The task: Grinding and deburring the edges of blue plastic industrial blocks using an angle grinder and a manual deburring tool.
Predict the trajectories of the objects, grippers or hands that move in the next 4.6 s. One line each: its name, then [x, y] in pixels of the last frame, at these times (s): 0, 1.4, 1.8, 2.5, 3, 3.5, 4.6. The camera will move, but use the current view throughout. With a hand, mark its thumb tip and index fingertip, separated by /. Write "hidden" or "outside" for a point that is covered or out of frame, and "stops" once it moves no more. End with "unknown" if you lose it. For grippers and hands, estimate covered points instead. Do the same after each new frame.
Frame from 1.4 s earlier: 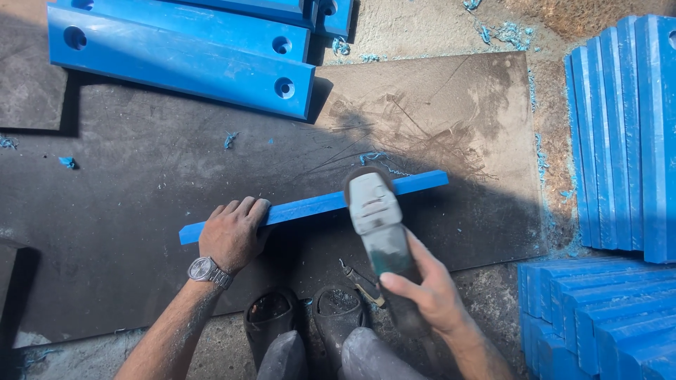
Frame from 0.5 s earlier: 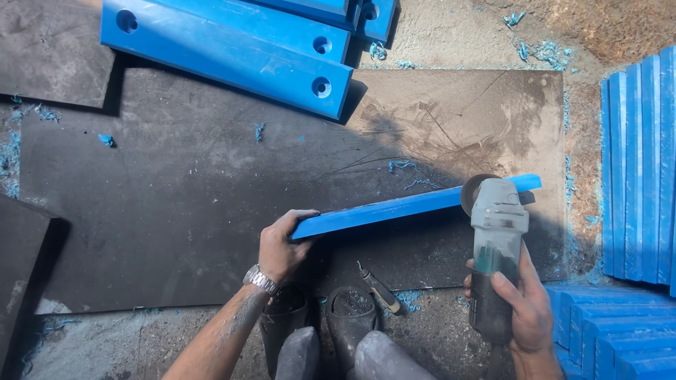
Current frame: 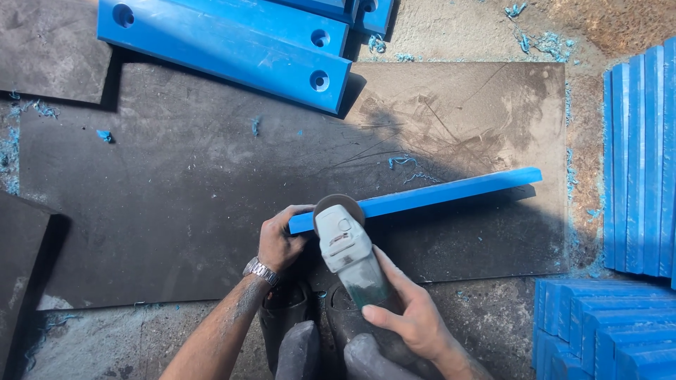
blue plastic block with two holes: [416, 198] [417, 195] [410, 202] [413, 191] [530, 330] [496, 299] [458, 253]
grey and green angle grinder: [358, 270] [347, 270] [463, 259] [609, 304] outside outside outside
left hand: [308, 227]/[312, 207] [308, 227]/[309, 205] [302, 230]/[312, 208] [320, 221]/[302, 178] [472, 329]/[571, 321] [464, 311]/[541, 297] [462, 311]/[511, 279]
right hand: [369, 311]/[376, 250] [359, 300]/[357, 242] [477, 280]/[466, 235] [615, 328]/[579, 289] outside/[636, 375] outside outside/[536, 361]

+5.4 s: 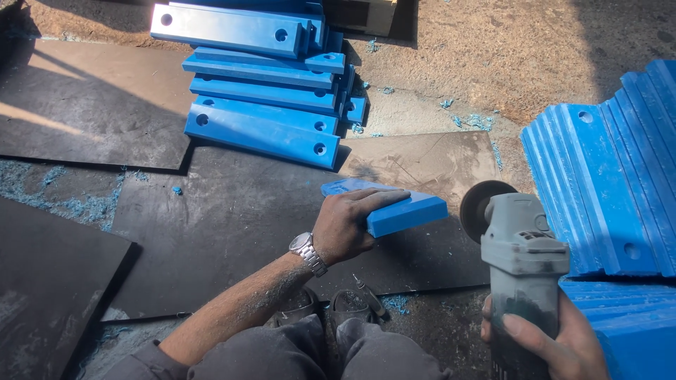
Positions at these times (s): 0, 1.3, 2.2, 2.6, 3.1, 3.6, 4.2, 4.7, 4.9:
blue plastic block with two holes: [393, 205] [359, 150] [345, 241] [339, 244] stops
grey and green angle grinder: [522, 281] [528, 303] [480, 283] [465, 262] [464, 262] [469, 263] [452, 263] [443, 258] [446, 260]
left hand: [384, 229]/[404, 191] [347, 173]/[331, 149] [360, 245]/[367, 227] [318, 244]/[321, 236] [319, 247]/[323, 236] [321, 248]/[323, 236] stops
right hand: [507, 323]/[505, 287] [513, 334]/[520, 296] [464, 286]/[478, 279] [447, 267]/[467, 261] [445, 266]/[466, 259] [451, 268]/[471, 263] [432, 267]/[455, 261] [423, 262]/[445, 257] [425, 262]/[448, 258]

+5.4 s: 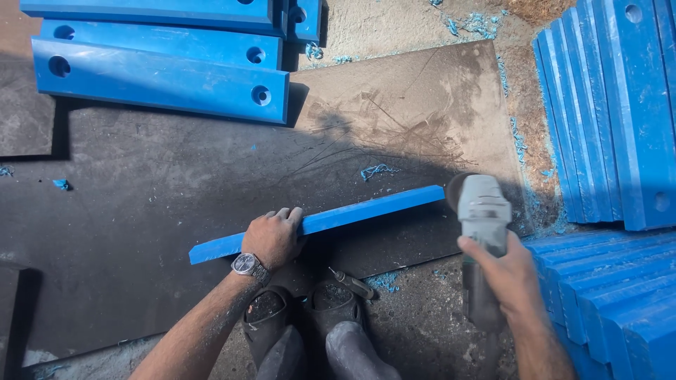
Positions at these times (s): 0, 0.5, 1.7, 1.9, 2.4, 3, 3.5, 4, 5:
blue plastic block with two holes: [318, 223] [350, 217] [384, 206] [385, 201] [382, 200] [377, 201] [379, 200] [378, 199] [379, 208]
grey and green angle grinder: [483, 243] [480, 252] [413, 253] [350, 269] [362, 268] [379, 262] [378, 259] [364, 263] [449, 251]
left hand: [298, 232]/[293, 218] [271, 245]/[266, 230] [289, 253]/[292, 227] [284, 251]/[288, 225] [285, 246]/[288, 223] [282, 248]/[285, 224] [283, 248]/[285, 224] [283, 248]/[285, 224] [279, 254]/[285, 229]
right hand: [456, 246]/[475, 234] [464, 260]/[478, 242] [395, 269]/[414, 246] [341, 287]/[359, 254] [347, 287]/[364, 255] [362, 279]/[378, 250] [355, 281]/[372, 251] [348, 284]/[363, 252] [433, 255]/[442, 242]

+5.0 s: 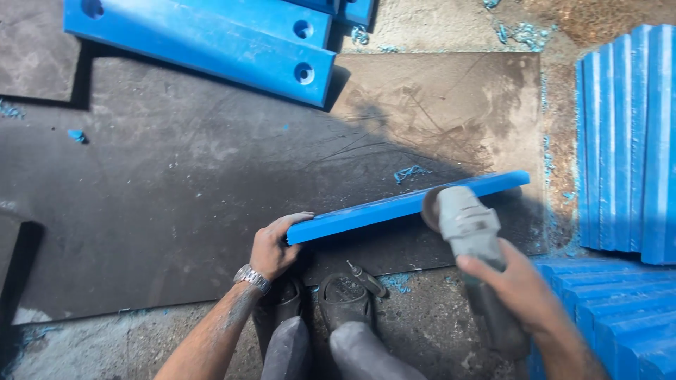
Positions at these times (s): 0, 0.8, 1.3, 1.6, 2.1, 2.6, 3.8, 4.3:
blue plastic block with two holes: [408, 206] [480, 201] [567, 264] [553, 267] [527, 252] [515, 237] [548, 242] [491, 264]
grey and green angle grinder: [477, 258] [581, 294] [610, 342] [609, 344] [565, 350] [558, 344] [581, 338] [613, 318]
left hand: [299, 240]/[309, 215] [445, 228]/[453, 172] [515, 291]/[572, 258] [509, 292]/[568, 262] [502, 290]/[571, 263] [492, 294]/[570, 267] [502, 279]/[586, 251] [432, 299]/[509, 283]
right hand: [463, 260]/[468, 248] [572, 327]/[586, 284] outside/[634, 339] outside/[633, 343] outside/[604, 340] outside/[593, 336] outside/[611, 330] [622, 374]/[596, 315]

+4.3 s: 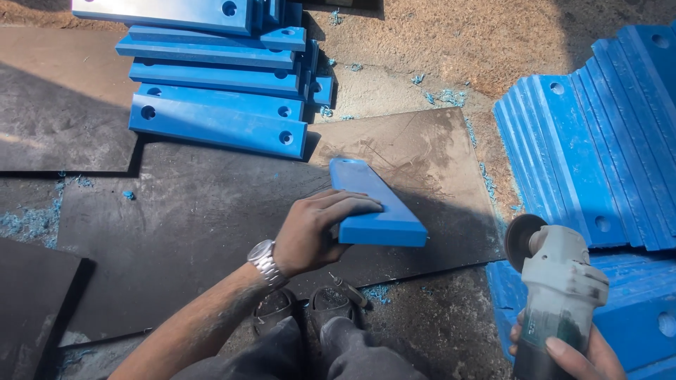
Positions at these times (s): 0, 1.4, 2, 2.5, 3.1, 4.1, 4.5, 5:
blue plastic block with two holes: [372, 204] [280, 242] [288, 249] [285, 256] [289, 253] [291, 252] [292, 250] [327, 197]
grey and green angle grinder: [553, 304] [427, 241] [415, 228] stops
small manual deburring tool: [350, 290] [350, 290] [350, 290] [350, 290] [361, 225] [350, 198] [311, 234] [351, 192]
left hand: [352, 237]/[375, 206] [221, 289]/[198, 291] [220, 300]/[199, 312] [211, 306]/[197, 321] [208, 302]/[213, 322] [208, 301]/[213, 323] [210, 299]/[218, 318] [268, 255]/[281, 273]
right hand: [555, 338]/[540, 304] [419, 277]/[430, 250] [349, 246]/[355, 241] [333, 250]/[341, 251] [351, 227]/[355, 217] [340, 197]/[347, 189] [304, 231]/[307, 222] [340, 190]/[345, 182]

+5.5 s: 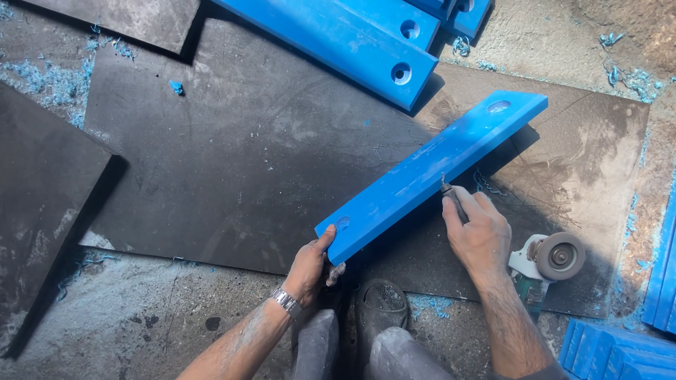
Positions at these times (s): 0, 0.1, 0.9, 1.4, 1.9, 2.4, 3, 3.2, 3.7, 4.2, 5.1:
blue plastic block with two holes: [428, 175] [430, 174] [428, 177] [442, 183] [429, 192] [407, 199] [405, 193] [407, 194] [410, 198] [411, 195] [421, 182]
small manual deburring tool: [453, 201] [444, 205] [394, 265] [434, 264] [466, 219] [555, 166] [517, 169] [546, 161] [546, 167] [473, 193] [312, 249]
left hand: [329, 226]/[340, 248] [329, 225]/[339, 248] [334, 232]/[333, 245] [335, 246]/[323, 234] [318, 250]/[315, 234] [306, 254]/[298, 239] [307, 253]/[298, 239] [309, 253]/[300, 239] [307, 254]/[300, 238] [305, 252]/[299, 237] [304, 244]/[299, 231]
right hand: [446, 200]/[453, 186] [437, 206]/[443, 193] [385, 273]/[386, 255] [426, 267]/[430, 250] [459, 226]/[470, 204] [551, 175]/[568, 153] [522, 181]/[531, 160] [541, 173]/[552, 154] [547, 178]/[557, 160] [474, 208]/[483, 184] [322, 275]/[322, 239]

